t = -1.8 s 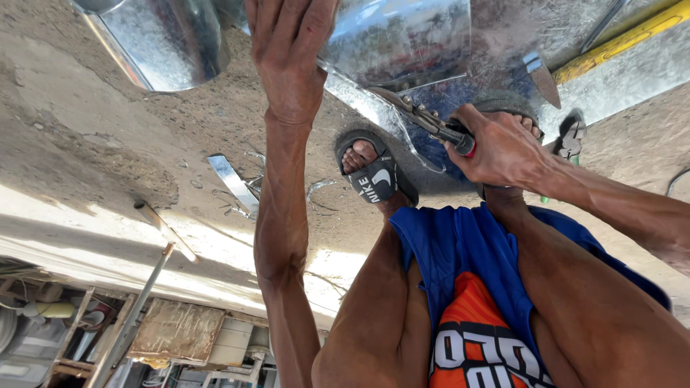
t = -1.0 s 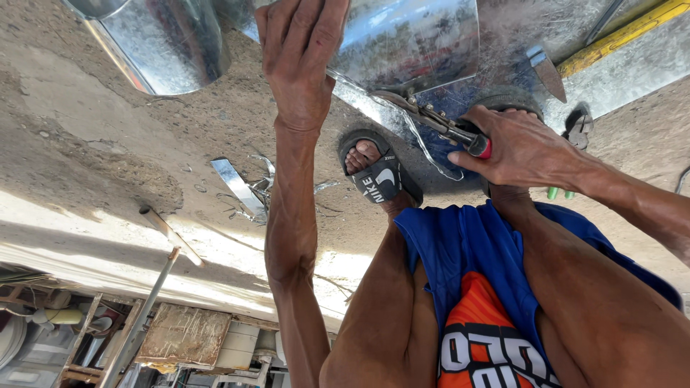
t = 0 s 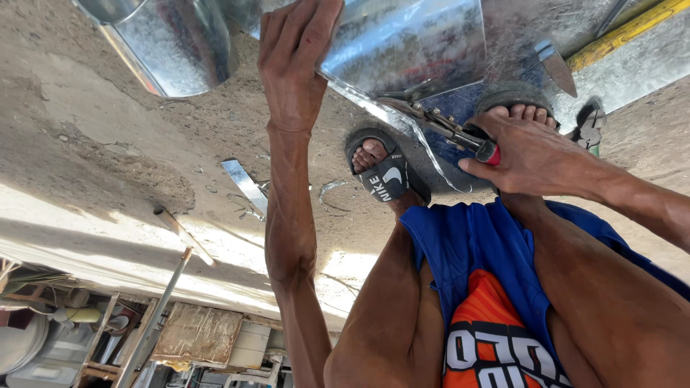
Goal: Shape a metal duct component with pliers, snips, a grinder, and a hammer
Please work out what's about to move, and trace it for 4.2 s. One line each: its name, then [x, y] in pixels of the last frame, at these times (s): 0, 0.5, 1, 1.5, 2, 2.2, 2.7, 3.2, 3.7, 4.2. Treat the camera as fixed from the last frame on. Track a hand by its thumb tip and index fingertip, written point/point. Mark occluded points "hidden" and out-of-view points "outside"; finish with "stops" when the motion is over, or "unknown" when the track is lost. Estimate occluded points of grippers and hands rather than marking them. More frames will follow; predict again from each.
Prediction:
angled galvanized duct section: [399, 43] [406, 44] [411, 48] [412, 48] [415, 52] [418, 53] [424, 52] [428, 53] [410, 66] [410, 66]
red-handled tin snips: [444, 127] [448, 129] [450, 132] [452, 129] [451, 130] [455, 132] [457, 130] [463, 135] [472, 152] [458, 141]
thin curled metal strip: [420, 136] [420, 136] [420, 136] [420, 136] [420, 136] [420, 136] [420, 136] [420, 136] [454, 194] [399, 228]
left hand: [328, 23]/[338, 4] [341, 26]/[343, 7] [340, 32]/[350, 14] [345, 36]/[350, 18] [346, 38]/[351, 21] [353, 41]/[356, 23] [362, 46]/[364, 30] [347, 48]/[363, 30] [464, 165]/[470, 155] [412, 183]/[413, 158]
right hand: [463, 172]/[472, 128] [471, 166]/[480, 136] [470, 173]/[474, 130] [473, 168]/[489, 135] [472, 173]/[483, 133] [473, 179]/[483, 137] [484, 165]/[496, 131] [476, 179]/[477, 137] [476, 173]/[474, 146] [475, 176]/[485, 140]

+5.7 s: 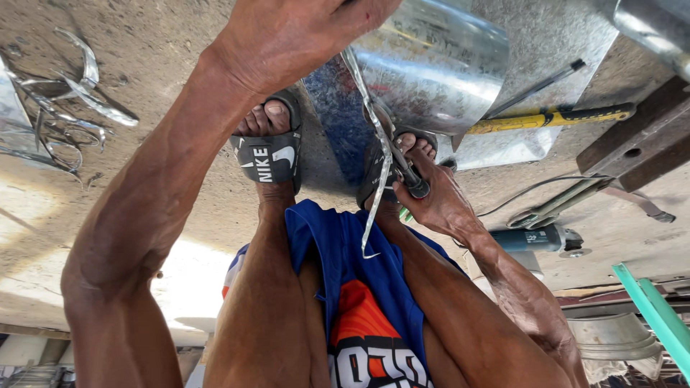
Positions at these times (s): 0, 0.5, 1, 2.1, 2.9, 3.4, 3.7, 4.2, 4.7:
red-handled tin snips: [401, 162] [406, 166] [405, 168] [390, 168] [380, 170] [379, 177] stops
right hand: [397, 187]/[394, 164] [393, 194]/[397, 171] [393, 196]/[402, 178] [383, 206]/[391, 173] [381, 202]/[387, 187] [377, 210]/[381, 176] [375, 206]/[384, 181] [378, 206]/[381, 189] [376, 209]/[383, 178]

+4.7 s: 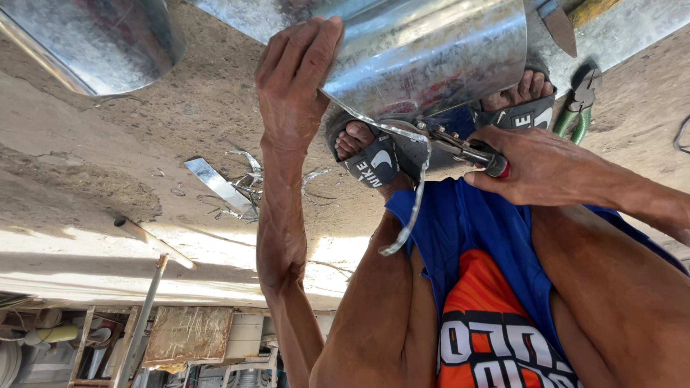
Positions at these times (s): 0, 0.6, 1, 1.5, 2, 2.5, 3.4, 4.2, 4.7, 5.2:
angled galvanized duct section: [425, 58] [430, 59] [427, 60] [428, 65] [432, 64] [431, 69] [429, 72] [432, 73] [435, 75] [431, 61]
red-handled tin snips: [461, 149] [460, 149] [457, 151] [457, 152] [455, 156] [452, 159] [446, 163] [443, 166] [443, 164] [434, 156]
thin curled metal strip: [429, 151] [435, 148] [427, 150] [423, 157] [422, 156] [416, 161] [409, 177] [362, 153] [362, 158] [415, 48]
left hand: [334, 46]/[339, 29] [337, 45]/[342, 28] [343, 57]/[345, 38] [350, 57]/[350, 44] [354, 58]/[354, 45] [350, 61]/[355, 47] [361, 81]/[362, 60] [361, 73]/[362, 58] [361, 74]/[360, 63] [354, 63]/[358, 54]
right hand: [471, 185]/[476, 146] [470, 186]/[470, 147] [466, 187]/[479, 155] [483, 178]/[485, 146] [460, 197]/[470, 160] [474, 188]/[479, 168] [456, 200]/[467, 168] [456, 201]/[458, 172] [454, 202]/[457, 182] [457, 193]/[464, 190]

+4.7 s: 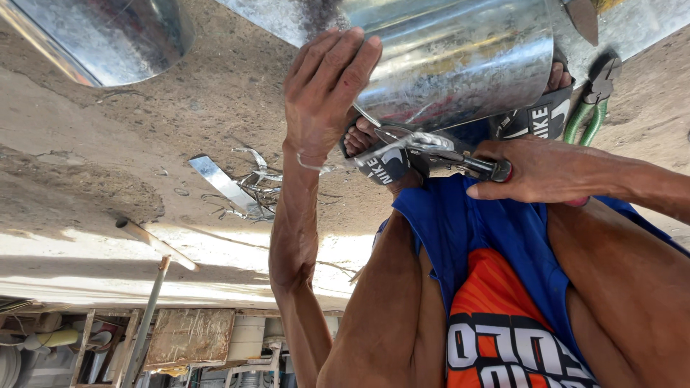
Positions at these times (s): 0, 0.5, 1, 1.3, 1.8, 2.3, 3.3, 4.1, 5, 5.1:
angled galvanized duct section: [453, 65] [448, 51] [410, 67] [346, 142] [295, 176] [292, 179] [303, 115] [309, 119] [255, 161] [233, 164]
red-handled tin snips: [458, 158] [448, 150] outside [672, 124] [578, 97] [531, 82] [524, 89] [507, 88] outside outside
thin curled metal strip: [388, 149] [449, 27] [449, 27] [449, 27] [449, 27] [449, 27] outside hidden hidden hidden
left hand: [376, 65]/[376, 53] [367, 54]/[372, 44] [352, 137]/[350, 147] [320, 208]/[294, 171] [285, 249]/[260, 210] [257, 278]/[254, 222] [310, 177]/[292, 162] [304, 162]/[252, 134] [301, 188]/[237, 184] [291, 182]/[227, 192]
right hand: [470, 197]/[470, 177] [472, 188]/[478, 185] [655, 148]/[658, 92] [620, 144]/[639, 111] [561, 133]/[596, 78] [546, 112]/[562, 54] outside [497, 81]/[508, 41] outside outside

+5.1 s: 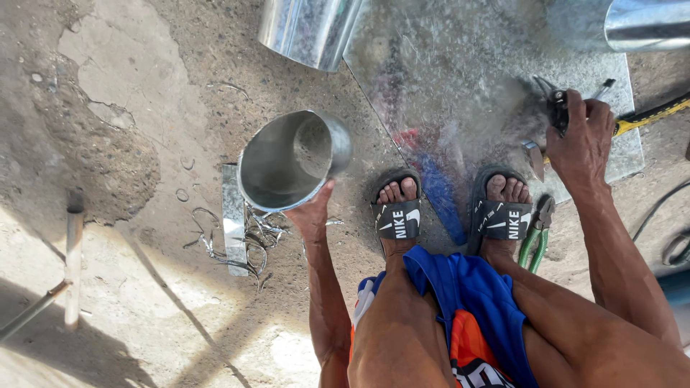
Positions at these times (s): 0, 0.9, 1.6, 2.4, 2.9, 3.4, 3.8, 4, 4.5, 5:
angled galvanized duct section: [291, 162] [494, 143] [546, 185] [533, 161] [451, 150] [478, 118] [682, 48] outside outside outside
red-handled tin snips: [558, 110] [584, 124] stops
flanged galvanized duct section: [649, 24] [649, 24] outside outside outside stops
yellow-handled hammer: [622, 126] [622, 126] [622, 126] [622, 126] [622, 126] [618, 128] [632, 158] [673, 178] outside outside
left hand: [332, 191]/[266, 184] [534, 324]/[512, 328] [536, 216]/[503, 166] [536, 194]/[494, 142] [434, 166]/[432, 157] [452, 170]/[451, 110] [662, 142]/outside outside outside outside
right hand: [557, 132]/[569, 99] [520, 194]/[516, 184] outside outside [555, 152]/[583, 115] [588, 143]/[590, 125] [603, 160]/[609, 163] [668, 178]/[669, 169] outside outside

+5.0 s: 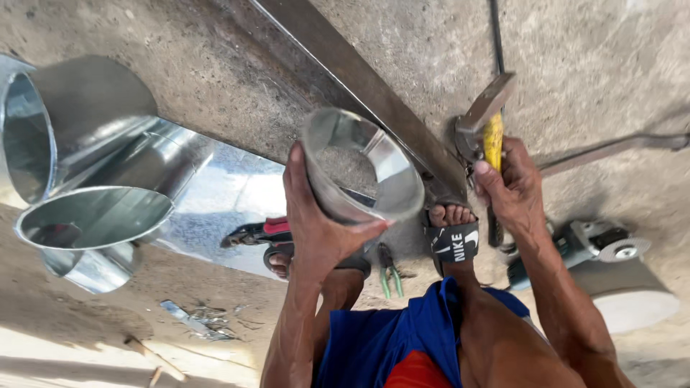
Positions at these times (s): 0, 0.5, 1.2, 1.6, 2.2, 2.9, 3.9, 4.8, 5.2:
angled galvanized duct section: [361, 167] [193, 207] [229, 239] [229, 247] [218, 269] [187, 261] [180, 270] [193, 260] [188, 253]
yellow-handled hammer: [493, 145] [359, 208] [357, 192] stops
green-handled pliers: [389, 271] [389, 271] [392, 275] [397, 272] [397, 236] [400, 204] [376, 204] [388, 206] [396, 204]
left hand: [394, 227]/[297, 160] [258, 240]/[195, 241] [271, 254]/[263, 250] [249, 285]/[217, 271] [188, 285]/[192, 265] [207, 260]/[185, 267] [216, 291]/[204, 284] [228, 282]/[222, 278] [216, 277]/[216, 265]
right hand: [482, 170]/[485, 155] [365, 228]/[355, 211] [379, 280]/[373, 279] [403, 285]/[390, 286] [352, 302]/[341, 266] [367, 269]/[371, 251] [335, 256]/[326, 223] [342, 251]/[356, 235] [346, 240]/[356, 226]

